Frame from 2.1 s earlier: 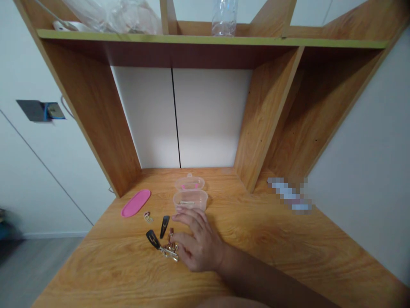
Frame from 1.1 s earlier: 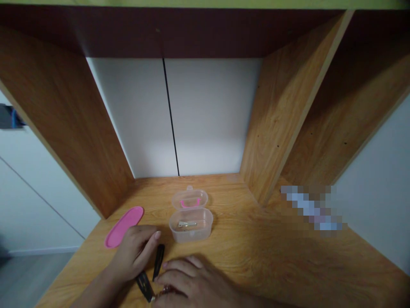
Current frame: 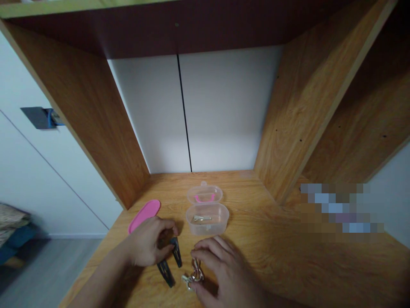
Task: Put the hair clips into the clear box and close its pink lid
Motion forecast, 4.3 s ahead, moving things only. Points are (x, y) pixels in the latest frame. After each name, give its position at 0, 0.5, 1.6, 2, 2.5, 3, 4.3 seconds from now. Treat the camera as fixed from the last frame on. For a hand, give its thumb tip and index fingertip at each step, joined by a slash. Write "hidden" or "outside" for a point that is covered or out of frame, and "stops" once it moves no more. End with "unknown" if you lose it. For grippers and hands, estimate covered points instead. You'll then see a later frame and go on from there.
black snap hair clip: (176, 252) (183, 248) (178, 221) (176, 212) (189, 224) (196, 232) (211, 209)
black snap hair clip: (166, 272) (166, 272) (180, 284) (180, 303) (206, 233) (198, 234) (211, 212)
rose-gold metal hair clip: (197, 269) (197, 276) hidden hidden (204, 260) stops
pale gold metal hair clip: (190, 281) (188, 280) hidden hidden (208, 278) stops
left hand: (168, 247)/(175, 240) (175, 249)/(181, 244) (176, 222)/(175, 228) (172, 214)/(178, 213) (186, 229)/(190, 213) (195, 240)/(195, 215) (177, 215)/(182, 211)
right hand: (195, 286)/(190, 261) (196, 284)/(186, 270) (188, 302)/(186, 277) (188, 292)/(190, 291) (220, 236)/(216, 237) (213, 236)/(207, 235) (223, 213)/(220, 212)

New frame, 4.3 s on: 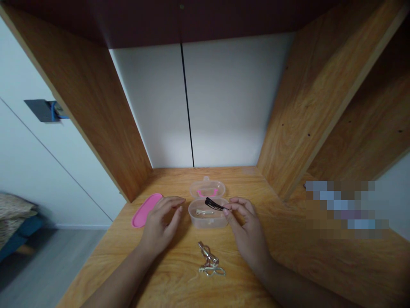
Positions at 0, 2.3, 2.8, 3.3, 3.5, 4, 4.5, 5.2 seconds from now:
rose-gold metal hair clip: (208, 253) (208, 253) (208, 253) (208, 253) (208, 253) (208, 253) (205, 249) (211, 241)
pale gold metal hair clip: (212, 270) (212, 270) (212, 270) (212, 270) (210, 268) (205, 262) (207, 260) (202, 246)
left hand: (180, 209)/(185, 204) (187, 216)/(190, 212) (186, 216)/(191, 212) (187, 216)/(191, 208) (180, 211)/(185, 200) (168, 209)/(176, 209) (174, 217)/(179, 220) (197, 243)/(183, 256)

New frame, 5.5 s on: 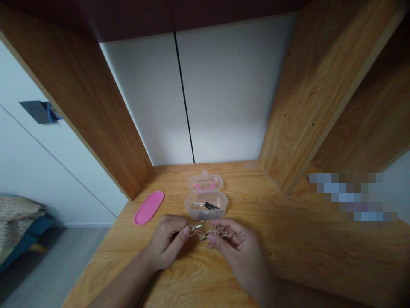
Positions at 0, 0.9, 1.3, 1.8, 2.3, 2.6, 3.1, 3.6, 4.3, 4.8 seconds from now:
rose-gold metal hair clip: (211, 234) (204, 229) (207, 232) (194, 229) (199, 229) (198, 229) (198, 228) (180, 209) (196, 198) (199, 201)
pale gold metal hair clip: (218, 231) (217, 230) (219, 228) (229, 223) (213, 223) (213, 221) (214, 221) (217, 235) (209, 216) (213, 206)
left hand: (189, 228)/(181, 245) (203, 233)/(210, 236) (208, 245)/(209, 218) (203, 236)/(192, 236) (203, 241)/(201, 235) (201, 239)/(192, 235) (200, 237)/(188, 233) (185, 213)/(180, 219) (187, 211)/(194, 201) (187, 209)/(193, 203)
right hand: (207, 235)/(208, 225) (209, 231)/(208, 228) (211, 232)/(209, 227) (216, 225)/(219, 218) (211, 231)/(216, 216) (212, 231)/(220, 215) (213, 230)/(218, 214) (220, 224)/(218, 231) (219, 220)/(218, 218) (220, 215)/(218, 211)

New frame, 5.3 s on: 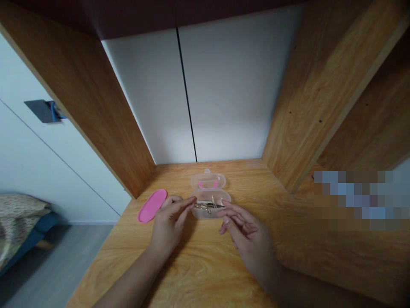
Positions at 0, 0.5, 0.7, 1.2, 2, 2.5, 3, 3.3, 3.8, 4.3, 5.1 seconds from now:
pink oval lid: (152, 205) (152, 205) (159, 199) (159, 199) (185, 198) (210, 220) (204, 202) (208, 200) (211, 197) (211, 199) (211, 201)
left hand: (190, 206)/(195, 199) (166, 193)/(172, 189) (165, 195)/(162, 191) (164, 199)/(155, 190) (186, 207)/(172, 184) (204, 231)/(208, 207) (199, 215)/(190, 187) (199, 213)/(191, 185) (193, 210)/(197, 189) (197, 212)/(201, 195) (198, 212)/(201, 194)
right hand: (225, 217)/(222, 203) (226, 223)/(220, 226) (226, 225)/(221, 228) (226, 225)/(220, 229) (226, 224)/(221, 229) (224, 219)/(224, 209) (219, 215)/(219, 192) (221, 210)/(222, 190) (226, 205)/(223, 187) (226, 207)/(222, 190) (231, 201)/(223, 190)

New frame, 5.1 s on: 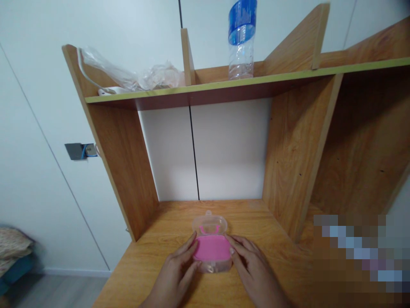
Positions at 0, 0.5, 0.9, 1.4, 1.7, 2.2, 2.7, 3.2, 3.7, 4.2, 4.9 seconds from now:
small metal ring-shaped accessories: (166, 274) (166, 274) (166, 274) (166, 274) (166, 270) (167, 277) (181, 278) (189, 291) (198, 295) (205, 299) (201, 289)
left hand: (199, 262)/(202, 239) (197, 267)/(204, 244) (190, 256)/(196, 241) (161, 236)/(167, 240) (163, 274)/(165, 269) (167, 282)/(166, 283) (184, 285)/(183, 283) (191, 297)/(189, 302) (200, 304)/outside outside (199, 298)/outside
right hand: (232, 250)/(224, 236) (231, 249)/(223, 236) (231, 251)/(223, 237) (232, 260)/(225, 237) (239, 250)/(239, 226) (244, 258)/(242, 233) (258, 263)/(246, 257) outside outside/(202, 302) outside/(201, 303) outside

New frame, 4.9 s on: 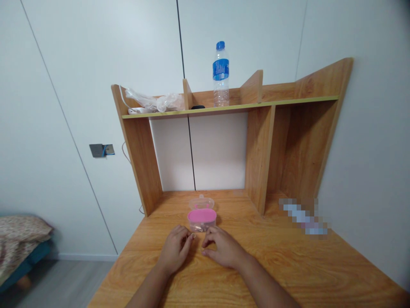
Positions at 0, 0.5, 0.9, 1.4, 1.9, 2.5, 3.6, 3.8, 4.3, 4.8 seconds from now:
left hand: (193, 234)/(191, 244) (192, 233)/(191, 242) (192, 232)/(191, 241) (191, 233)/(191, 240) (197, 240)/(197, 246) (199, 243)/(205, 247) (198, 243)/(204, 235) (196, 239)/(200, 233) (195, 239)/(199, 234) (196, 238)/(198, 241)
right hand: (205, 252)/(203, 248) (205, 244)/(203, 245) (206, 229)/(201, 227) (206, 229)/(205, 226) (200, 240)/(201, 235) (201, 241)/(200, 237) (204, 233)/(196, 229) (202, 235)/(195, 233) (201, 236)/(195, 236) (200, 237)/(198, 236)

